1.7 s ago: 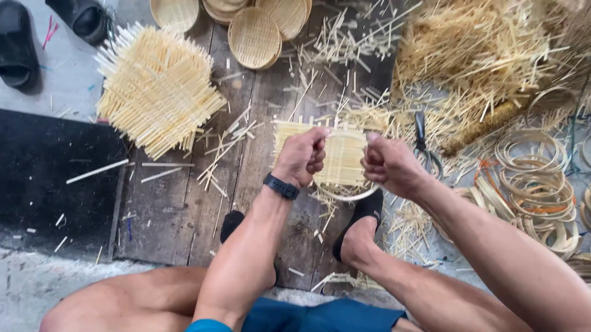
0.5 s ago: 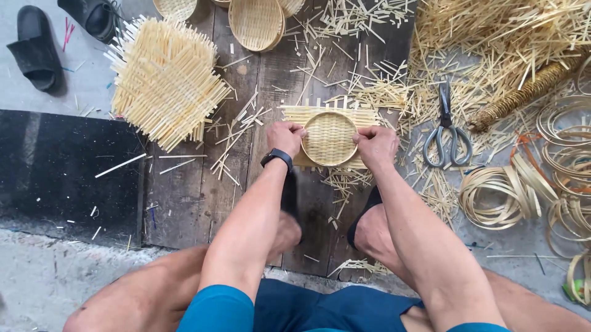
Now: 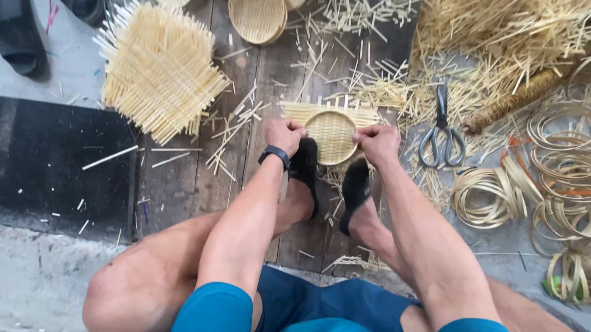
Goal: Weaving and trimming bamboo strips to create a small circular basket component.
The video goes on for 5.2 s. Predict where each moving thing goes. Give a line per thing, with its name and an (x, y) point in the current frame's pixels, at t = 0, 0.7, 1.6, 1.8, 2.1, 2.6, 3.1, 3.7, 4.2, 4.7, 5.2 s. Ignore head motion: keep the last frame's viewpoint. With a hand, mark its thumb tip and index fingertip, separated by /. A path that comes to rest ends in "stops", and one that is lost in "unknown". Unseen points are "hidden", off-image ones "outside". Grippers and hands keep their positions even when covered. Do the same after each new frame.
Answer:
large metal scissors: (441, 129) (441, 129) (441, 129) (441, 129) (441, 129) (441, 129) (441, 129) (431, 117) (424, 133) (395, 135) (401, 140)
round wooden mold with block handle: hidden hidden hidden hidden hidden hidden hidden (340, 126) (365, 116) (365, 123) (362, 125)
woven bamboo mat basket base: (330, 136) (346, 128) (343, 125) (340, 123) (338, 125) (332, 128) (326, 140) (362, 127) (383, 121) (352, 103) (362, 106)
thin bamboo ring: (330, 137) (340, 131) (340, 131) (340, 131) hidden hidden hidden hidden hidden hidden hidden
left hand: (303, 136)/(301, 134) (340, 105)/(344, 104) (336, 104)/(335, 104) (332, 105)/(332, 105) (334, 104)/(329, 107) (314, 109)/(307, 106) (310, 115)/(301, 104) (328, 149)/(334, 142) (372, 136)/(376, 110) (373, 137)/(358, 103) (362, 138)/(366, 105)
right hand: (355, 140)/(360, 136) (330, 160)/(328, 170) (336, 152)/(331, 162) (351, 133)/(356, 137) (353, 122)/(356, 131) (320, 100)/(328, 106) (349, 90)/(352, 93) (425, 142)/(437, 134) (418, 156)/(426, 149) (402, 147)/(417, 140) (412, 148)/(420, 144)

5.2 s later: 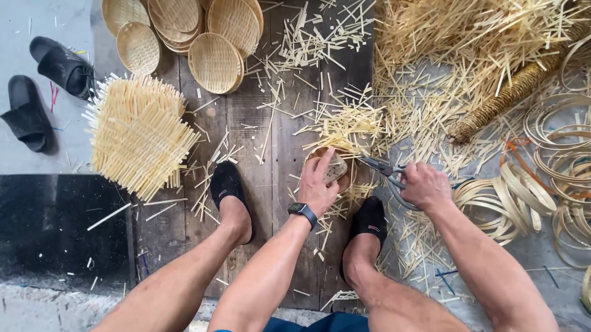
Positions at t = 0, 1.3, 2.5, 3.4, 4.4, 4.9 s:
large metal scissors: (388, 172) (389, 178) (394, 168) (413, 163) stops
round wooden mold with block handle: (333, 167) (332, 169) (335, 170) (337, 186) (333, 178) (328, 177)
thin bamboo ring: hidden hidden hidden (344, 160) (333, 179) (328, 178)
left hand: (334, 182)/(330, 149) (349, 186)/(329, 151) (338, 192)/(344, 167) (333, 162)/(333, 156) (316, 189)/(319, 187) (318, 193)/(322, 192)
right hand: (400, 180)/(410, 173) (398, 187)/(412, 174) (401, 181)/(418, 177) (371, 179)/(380, 162) (352, 184)/(352, 188) (345, 193)/(342, 188)

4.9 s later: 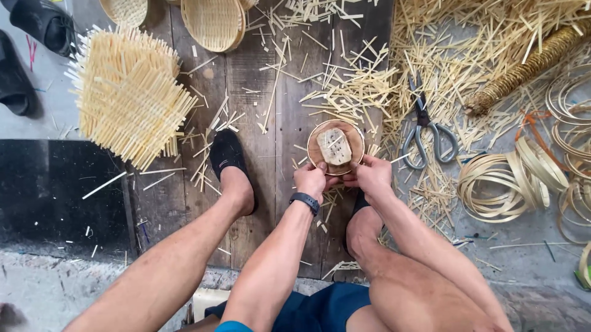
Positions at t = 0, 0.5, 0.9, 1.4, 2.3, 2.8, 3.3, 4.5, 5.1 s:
round wooden mold with block handle: (335, 147) (341, 174) (347, 166) (353, 153) (348, 161) (349, 162) (399, 155) (397, 152) (340, 147)
woven bamboo mat basket base: hidden (343, 159) (348, 148) (353, 135) (346, 140) (348, 139) (314, 157) (299, 125) outside
thin bamboo ring: (335, 148) (343, 156) (348, 145) (353, 132) (346, 137) (348, 137) (314, 157) (299, 125) outside
left hand: (324, 163)/(328, 162) (331, 164)/(334, 152) (336, 152)/(337, 140) (338, 132)/(340, 127) (327, 134)/(329, 132) (333, 141)/(337, 134) (298, 134)/(297, 133) (276, 109)/(275, 102) (320, 135)/(324, 139)
right hand: (352, 163)/(350, 158) (358, 164)/(355, 150) (362, 153)/(362, 138) (337, 162)/(345, 162) (333, 168)/(349, 162) (340, 171)/(355, 161) (401, 161)/(398, 156) (401, 153)/(400, 149) (368, 146)/(355, 136)

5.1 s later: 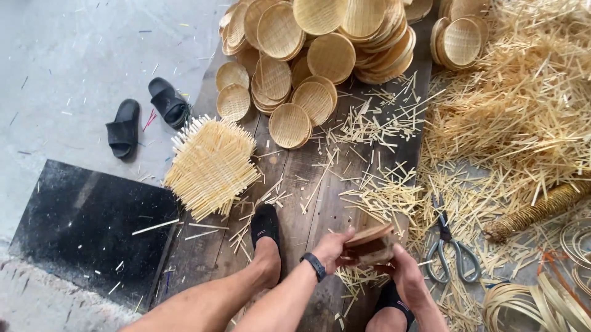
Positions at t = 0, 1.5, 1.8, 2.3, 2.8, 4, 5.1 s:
rectangular woven bamboo mat: hidden (358, 238) (355, 237) (354, 240) (341, 233) (358, 236) (358, 236)
thin bamboo ring: hidden hidden hidden hidden hidden (390, 258) (366, 251)
left hand: (352, 229)/(354, 235) (336, 239)/(320, 214) (329, 232)/(324, 225) (338, 256)/(328, 257) (335, 255)/(330, 251) (372, 228)/(376, 235) (359, 215)/(351, 228)
right hand: (397, 247)/(384, 237) (381, 244)/(385, 234) (376, 244)/(384, 233) (374, 244)/(383, 235) (454, 252)/(469, 251) (399, 244)/(407, 229) (402, 228)/(400, 250)

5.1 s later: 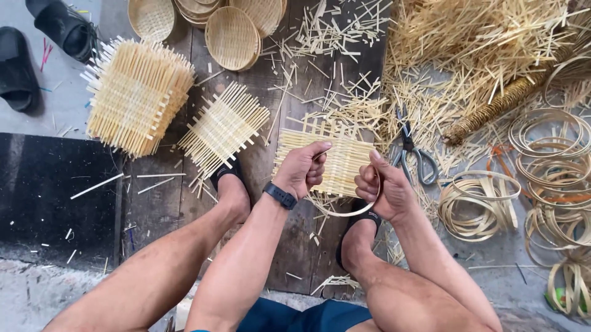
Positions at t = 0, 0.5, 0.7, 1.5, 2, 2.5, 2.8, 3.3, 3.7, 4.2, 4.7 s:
large metal scissors: (409, 149) (409, 149) (409, 149) (409, 149) (409, 149) (409, 149) (409, 149) (409, 149) (409, 149) (409, 149) (429, 153)
rectangular woven bamboo mat: (332, 161) (332, 161) (332, 161) (332, 161) (332, 161) (332, 161) (329, 180) (337, 167) (331, 173) (327, 170) (378, 151)
thin bamboo ring: (342, 183) (346, 166) (339, 155) (330, 170) (327, 175) (328, 175) (333, 176) (333, 176) hidden hidden hidden
left hand: (329, 145)/(322, 160) (316, 138)/(316, 138) (313, 149)/(311, 148) (305, 160)/(301, 155) (303, 164)/(298, 161) (302, 166)/(298, 162) (319, 160)/(314, 154) (334, 142)/(336, 142) (333, 143)/(332, 144) (328, 155)/(328, 140) (337, 182)/(350, 162)
right hand: (377, 153)/(375, 176) (379, 168)/(378, 166) (367, 158)/(373, 157) (355, 167)/(359, 165) (352, 176)/(358, 174) (353, 177)/(357, 174) (355, 171)/(359, 174) (324, 193)/(323, 202) (352, 161)/(356, 171) (444, 123)/(443, 137) (415, 182)/(426, 173)

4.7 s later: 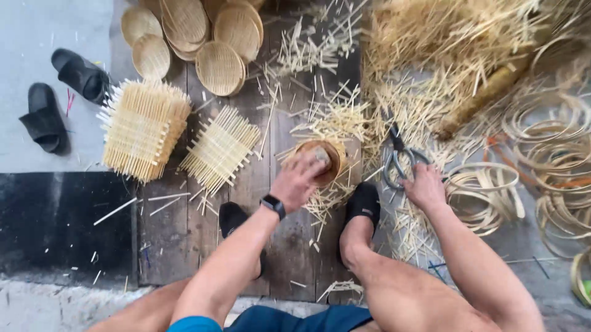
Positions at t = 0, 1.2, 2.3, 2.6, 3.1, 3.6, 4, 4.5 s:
large metal scissors: (400, 152) (381, 160) (376, 164) (371, 164) (379, 164) (379, 168) (374, 160) (374, 159)
round wooden mold with block handle: (320, 160) (332, 153) (330, 158) stops
rectangular woven bamboo mat: (340, 155) (334, 132) (325, 137) (322, 139) (329, 138) (330, 140) hidden hidden
left hand: (313, 188)/(322, 168) (342, 167)/(326, 140) (334, 173)/(337, 146) (336, 177)/(340, 151) (339, 172)/(320, 140) (332, 174)/(331, 144) (340, 175)/(337, 148) (336, 175)/(328, 148)
right hand: (402, 183)/(412, 173) (387, 172)/(404, 165) (387, 171)/(399, 165) (382, 173)/(395, 161) (391, 170)/(400, 165) (387, 172)/(400, 168) (386, 170)/(397, 165) (379, 171)/(396, 160)

